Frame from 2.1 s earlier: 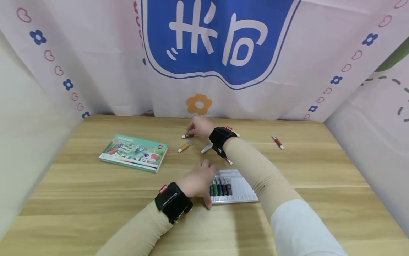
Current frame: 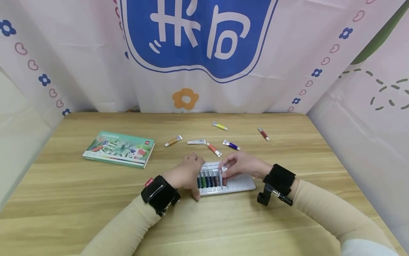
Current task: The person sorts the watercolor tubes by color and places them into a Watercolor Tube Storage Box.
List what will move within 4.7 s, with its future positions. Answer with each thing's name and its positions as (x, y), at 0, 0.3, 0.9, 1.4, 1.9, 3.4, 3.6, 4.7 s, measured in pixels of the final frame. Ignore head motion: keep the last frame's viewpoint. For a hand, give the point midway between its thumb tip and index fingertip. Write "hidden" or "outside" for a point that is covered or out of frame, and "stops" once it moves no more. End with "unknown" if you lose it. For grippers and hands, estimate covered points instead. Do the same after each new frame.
ochre paint tube: (173, 142) (173, 142) (173, 142) (173, 142) (173, 142) (185, 137) (197, 137) (224, 170)
right hand: (216, 173) (213, 173) (216, 177) (214, 179) (207, 164) (181, 139) (192, 139) (217, 162)

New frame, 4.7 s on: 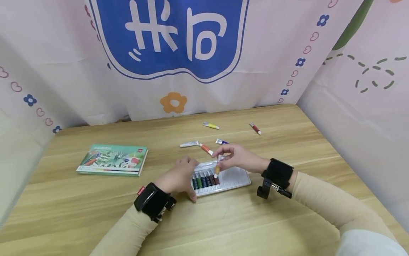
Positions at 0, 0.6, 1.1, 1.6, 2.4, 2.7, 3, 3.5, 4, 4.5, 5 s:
ochre paint tube: (217, 169) (221, 177) stops
yellow paint tube: (212, 126) (212, 126) (212, 126) (212, 126) (212, 126) (212, 126) (212, 126) (209, 124) (215, 127) (226, 158) (225, 175)
right hand: (210, 161) (212, 170) (214, 176) (215, 179) (214, 169) (210, 149) (203, 134) (204, 126) (208, 129) (217, 154) (216, 169)

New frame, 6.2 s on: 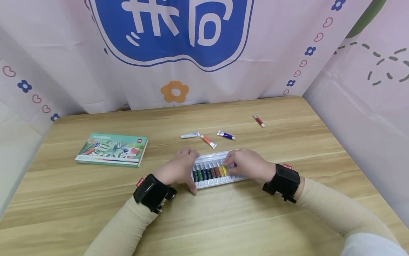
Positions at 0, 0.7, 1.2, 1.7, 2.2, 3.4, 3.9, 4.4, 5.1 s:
orange paint tube: (208, 142) (208, 142) (208, 142) (206, 140) (209, 142) (212, 164) (225, 156) (231, 168) (232, 171)
right hand: (220, 170) (224, 167) (207, 155) (197, 140) (203, 144) (203, 167) (216, 154) (222, 162) (223, 166)

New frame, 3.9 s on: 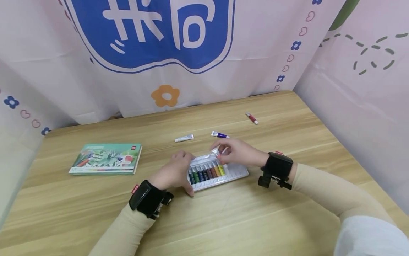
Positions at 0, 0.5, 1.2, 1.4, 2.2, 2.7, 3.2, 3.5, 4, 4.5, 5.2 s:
orange paint tube: (218, 156) (225, 167) (226, 170) stops
red paint tube: (252, 118) (252, 118) (252, 118) (252, 118) (252, 118) (251, 119) (251, 120) (251, 120) (249, 126) (236, 143) (229, 167)
right hand: (209, 155) (216, 162) (217, 166) (217, 168) (220, 167) (241, 124) (244, 119) (243, 119) (241, 127) (226, 141) (220, 163)

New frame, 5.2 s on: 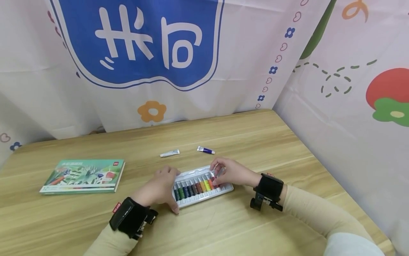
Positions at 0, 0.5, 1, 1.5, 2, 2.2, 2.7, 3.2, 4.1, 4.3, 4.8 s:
purple paint tube: (206, 150) (206, 150) (206, 150) (206, 150) (206, 150) (206, 150) (206, 150) (204, 150) (214, 152) (221, 160) (220, 180)
right hand: (206, 177) (205, 179) (209, 184) (207, 182) (207, 183) (208, 183) (207, 171) (196, 148) (205, 152) (211, 158) (212, 173)

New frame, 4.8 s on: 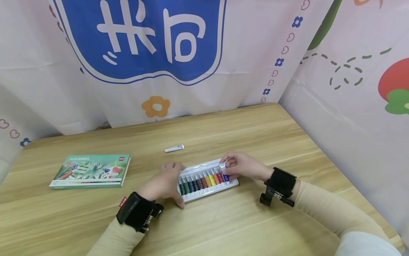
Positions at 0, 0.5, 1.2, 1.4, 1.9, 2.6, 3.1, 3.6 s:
white paint tube: (174, 149) (174, 149) (174, 149) (174, 149) (173, 149) (176, 152) (208, 161) (229, 170)
right hand: (216, 169) (216, 171) (215, 174) (206, 163) (170, 148) (172, 154) (201, 156) (219, 162)

